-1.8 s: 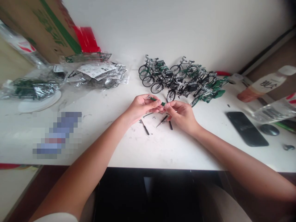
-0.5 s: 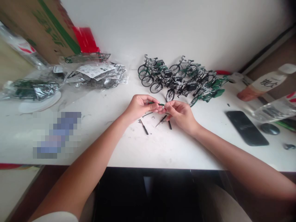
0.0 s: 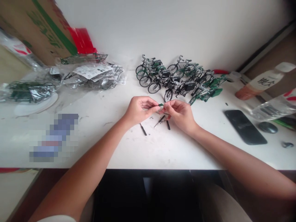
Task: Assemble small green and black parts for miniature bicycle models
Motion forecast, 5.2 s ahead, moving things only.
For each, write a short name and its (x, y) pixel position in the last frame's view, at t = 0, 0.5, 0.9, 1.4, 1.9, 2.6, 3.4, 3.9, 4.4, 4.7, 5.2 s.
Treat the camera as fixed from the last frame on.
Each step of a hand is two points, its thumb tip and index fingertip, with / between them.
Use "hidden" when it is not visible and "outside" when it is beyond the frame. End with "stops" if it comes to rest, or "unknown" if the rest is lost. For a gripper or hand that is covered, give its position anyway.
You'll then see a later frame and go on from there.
green miniature bicycle fork and fender: (160, 105) (160, 106) (161, 106) (161, 107) (159, 109) (159, 109) (161, 112) (160, 112) (160, 112) (162, 110) (163, 110)
left hand: (163, 109)/(158, 106) (164, 111)/(162, 106) (166, 110)/(162, 108) (164, 109)/(164, 109) (162, 110)/(164, 111) (161, 109)/(163, 109) (158, 111)/(162, 114) (156, 108)/(159, 113) (156, 108)/(159, 113) (159, 107)/(161, 111) (157, 106)/(162, 111)
right hand: (165, 103)/(164, 109) (165, 104)/(163, 109) (165, 104)/(164, 109) (165, 104)/(164, 109) (163, 106)/(163, 111) (164, 106)/(163, 109) (163, 116)/(165, 115) (160, 113)/(164, 115) (160, 111)/(163, 114) (163, 108)/(165, 112) (164, 107)/(165, 111)

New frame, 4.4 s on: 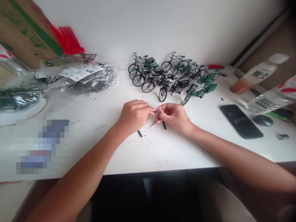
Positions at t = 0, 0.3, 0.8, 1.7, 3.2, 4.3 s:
green miniature bicycle fork and fender: (154, 112) (156, 110) (157, 110) (159, 109) (160, 100) (156, 105)
left hand: (150, 109)/(154, 114) (152, 108)/(155, 112) (151, 107)/(156, 111) (154, 108)/(161, 113) (158, 109)/(161, 111) (161, 111)/(157, 103)
right hand: (154, 112)/(158, 114) (156, 108)/(159, 112) (157, 108)/(159, 111) (162, 109)/(161, 110) (161, 103)/(164, 96) (157, 107)/(161, 101)

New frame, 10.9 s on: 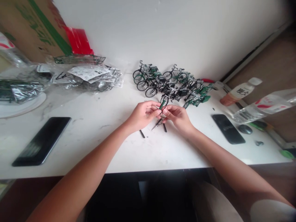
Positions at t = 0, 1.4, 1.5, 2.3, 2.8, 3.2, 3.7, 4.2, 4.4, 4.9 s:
green miniature bicycle fork and fender: (162, 105) (161, 103) (160, 104) (144, 95) (145, 99) (148, 101) (156, 103) (161, 106) stops
thin black bicycle part: (165, 107) (162, 107) (162, 107) (147, 103) (146, 104) (148, 107) hidden hidden hidden hidden
left hand: (162, 112)/(162, 107) (161, 110)/(159, 107) (160, 110)/(158, 107) (151, 97)/(147, 97) (152, 95)/(146, 99) (156, 97)/(152, 100) (164, 105)/(159, 107) (166, 111)/(163, 114) stops
right hand: (162, 110)/(162, 113) (161, 111)/(161, 113) (161, 111)/(160, 113) (159, 116)/(157, 116) (162, 125)/(160, 126) (161, 122)/(159, 124) (161, 114)/(162, 115) (168, 108)/(172, 100) (168, 107)/(175, 99) (167, 109)/(176, 101)

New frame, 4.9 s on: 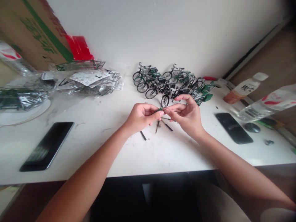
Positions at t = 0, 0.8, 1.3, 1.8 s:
right hand: (167, 110)/(176, 102) (167, 111)/(177, 104) (166, 114)/(180, 105) (166, 117)/(181, 106)

